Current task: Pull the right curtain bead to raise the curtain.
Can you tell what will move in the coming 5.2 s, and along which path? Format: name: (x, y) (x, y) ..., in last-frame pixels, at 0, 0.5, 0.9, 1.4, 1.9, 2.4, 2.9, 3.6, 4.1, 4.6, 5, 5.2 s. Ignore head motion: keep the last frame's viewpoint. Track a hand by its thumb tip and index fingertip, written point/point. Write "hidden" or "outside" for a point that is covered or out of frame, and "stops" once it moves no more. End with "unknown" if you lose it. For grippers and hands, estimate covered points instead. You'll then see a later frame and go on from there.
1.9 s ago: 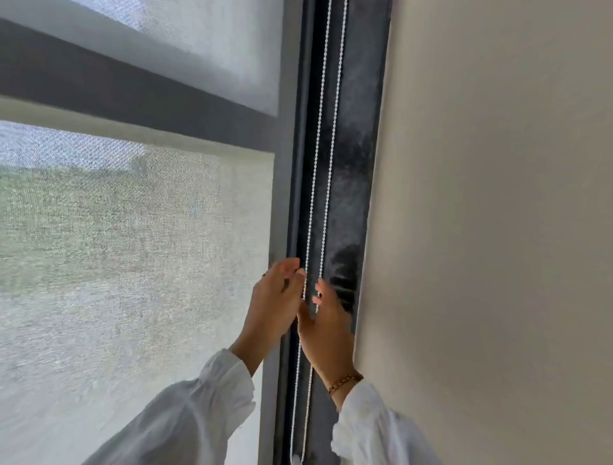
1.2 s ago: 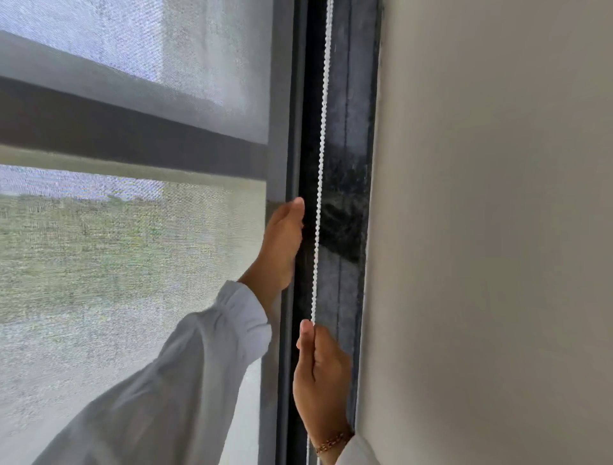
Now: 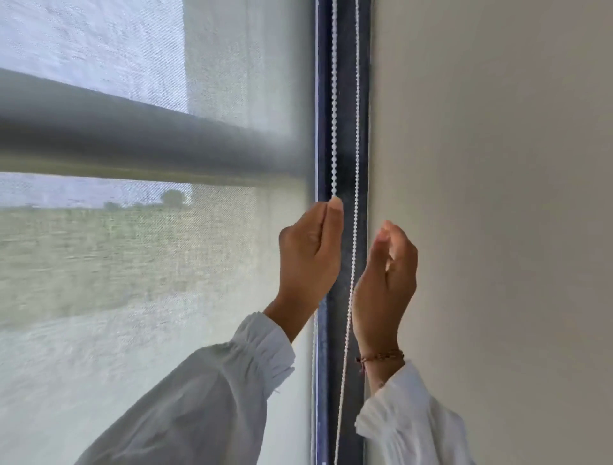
white beaded pull chain: (334, 197) (378, 291) (563, 271) hidden (522, 288) (401, 188) (352, 267) (414, 270) (443, 223) (440, 274) (446, 237) (441, 263)
grey mesh roller blind: (158, 235) (57, 285) outside hidden outside (17, 269) (98, 256) (159, 277) (196, 271) (190, 260) (176, 243) (165, 244)
left hand: (333, 200)/(334, 238) (374, 334)/(356, 377) (384, 197)/(409, 210) unknown
right hand: (385, 237)/(381, 220) (386, 131)/(354, 138) (612, 107)/(525, 137) outside/(509, 425) (495, 41)/(449, 42) (399, 189)/(356, 211) (331, 326)/(304, 334) (402, 140)/(373, 156) (434, 233)/(402, 242) (416, 301)/(378, 318) (450, 177)/(408, 178) (446, 125)/(420, 141)

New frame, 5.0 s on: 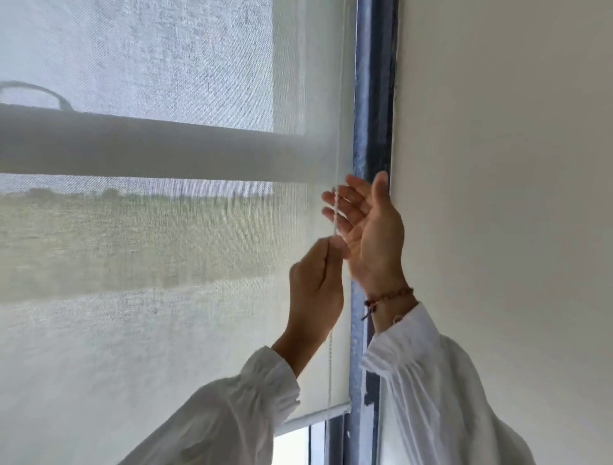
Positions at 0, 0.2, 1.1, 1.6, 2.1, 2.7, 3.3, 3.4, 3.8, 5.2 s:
white beaded pull chain: (336, 225) (338, 245) (354, 262) (352, 242) (360, 239) (350, 256) (355, 254) (361, 255) (349, 267) (339, 193)
grey mesh roller blind: (174, 221) (169, 222) (193, 204) (176, 182) (185, 177) (181, 167) (163, 124) (164, 124) (160, 114) (158, 45)
left hand: (332, 240)/(352, 259) (336, 282)/(349, 302) (350, 133)/(370, 159) (351, 284)/(369, 307) (309, 223)/(351, 232) (341, 121)/(363, 158) (352, 285)/(357, 325) (352, 284)/(360, 321) (310, 180)/(365, 185) (340, 212)/(341, 250)
right hand: (377, 176)/(340, 179) (359, 136)/(336, 150) (346, 273)/(329, 300) (371, 154)/(349, 158) (379, 168)/(354, 177) (345, 261)/(321, 287) (363, 140)/(346, 138) (368, 143)/(352, 139) (370, 178)/(351, 167) (349, 102)/(332, 99)

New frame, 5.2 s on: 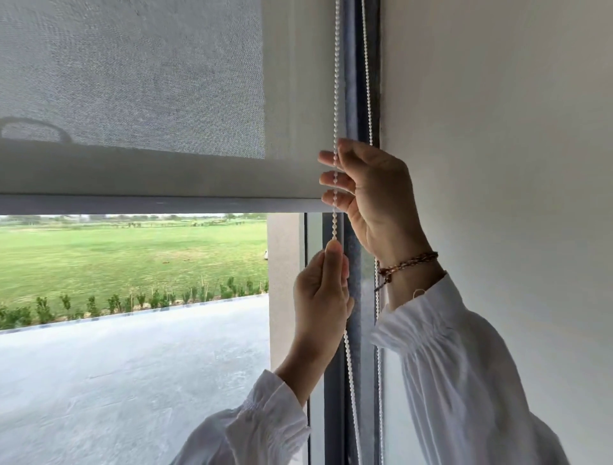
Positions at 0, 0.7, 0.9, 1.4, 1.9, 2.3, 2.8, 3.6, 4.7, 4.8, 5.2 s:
white beaded pull chain: (334, 228) (361, 253) (360, 254) (360, 265) (361, 267) (362, 265) (363, 264) (360, 265) (314, 266) (310, 267) (300, 263)
left hand: (336, 244)/(338, 281) (360, 268)/(368, 306) (360, 267)/(370, 307) (361, 281)/(364, 320) (364, 286)/(367, 322) (363, 281)/(369, 320) (364, 283)/(369, 321) (365, 284)/(359, 320) (318, 279)/(322, 311) (315, 281)/(317, 313) (306, 278)/(307, 308)
right hand: (341, 148)/(325, 145) (366, 164)/(353, 177) (367, 167)/(353, 179) (366, 180)/(353, 193) (366, 179)/(352, 189) (368, 178)/(352, 189) (368, 178)/(352, 189) (366, 181)/(350, 191) (319, 192)/(302, 202) (316, 194)/(298, 203) (306, 196)/(288, 199)

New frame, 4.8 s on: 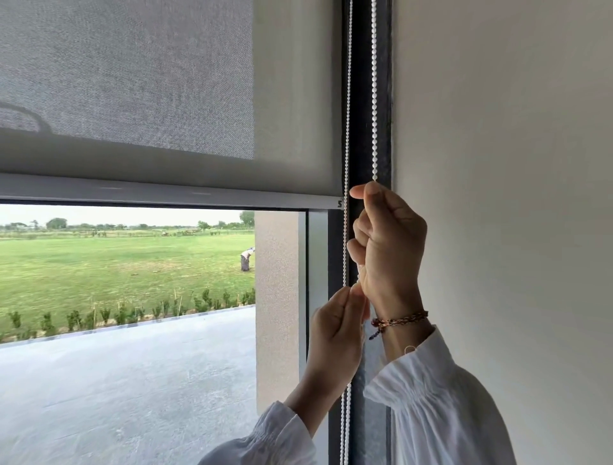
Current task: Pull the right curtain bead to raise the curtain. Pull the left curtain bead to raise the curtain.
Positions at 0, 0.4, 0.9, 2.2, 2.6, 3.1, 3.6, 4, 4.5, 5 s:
white beaded pull chain: (359, 270) (343, 267) (363, 250) hidden hidden hidden hidden hidden hidden hidden
left hand: (360, 288)/(368, 324) (346, 284)/(354, 319) (351, 294)/(361, 296) unknown
right hand: (366, 188)/(349, 196) (350, 191)/(331, 194) (362, 221)/(357, 217) unknown

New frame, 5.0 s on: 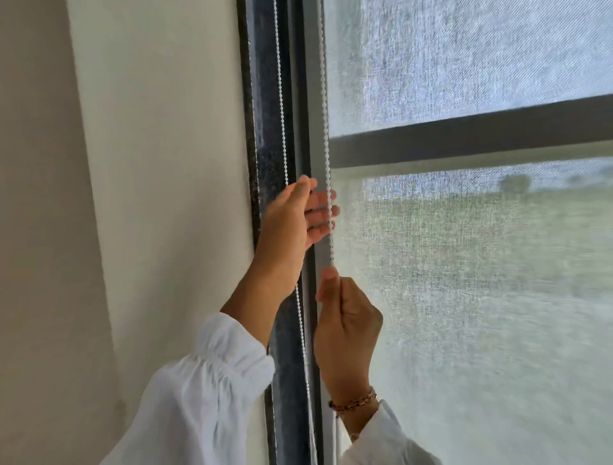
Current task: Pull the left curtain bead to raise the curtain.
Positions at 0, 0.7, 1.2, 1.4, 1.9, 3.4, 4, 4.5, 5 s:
white beaded pull chain: (331, 244) (497, 224) hidden hidden hidden (229, 324) (236, 288) (191, 257) (240, 262)
grey mesh roller blind: (474, 235) outside hidden hidden hidden hidden hidden hidden hidden
left hand: (306, 177)/(328, 181) (433, 151)/(452, 221) unknown
right hand: (332, 270)/(326, 310) (512, 270)/(461, 289) unknown

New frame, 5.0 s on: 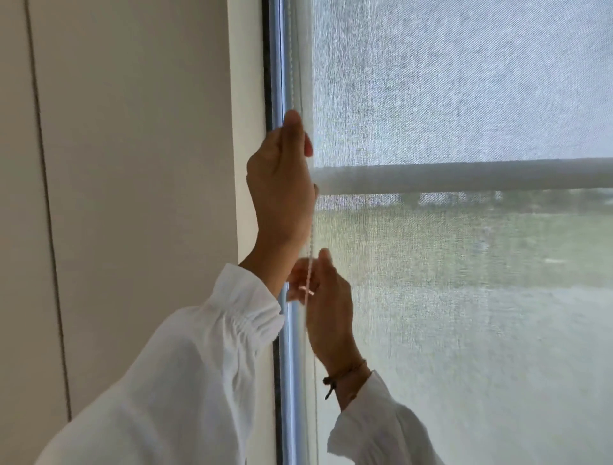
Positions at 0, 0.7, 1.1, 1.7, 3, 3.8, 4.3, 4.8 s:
white beaded pull chain: (311, 240) (293, 262) (322, 212) (319, 263) (312, 257) (302, 262) (319, 227) (306, 253)
grey mesh roller blind: (455, 235) (449, 233) (463, 232) (480, 217) (451, 201) (442, 178) (442, 166) (439, 147)
left hand: (289, 112)/(307, 157) (299, 316)/(303, 358) (267, 181)/(307, 188) (297, 186)/(305, 230) (311, 163)/(333, 177) (312, 329)/(321, 380) (279, 215)/(321, 222) (290, 183)/(306, 214)
right hand: (318, 250)/(286, 270) (294, 147)/(272, 167) (316, 217)/(301, 230) (343, 279)/(318, 295) (313, 301)/(298, 296) (315, 186)/(299, 190) (320, 235)/(305, 242) (318, 295)/(297, 313)

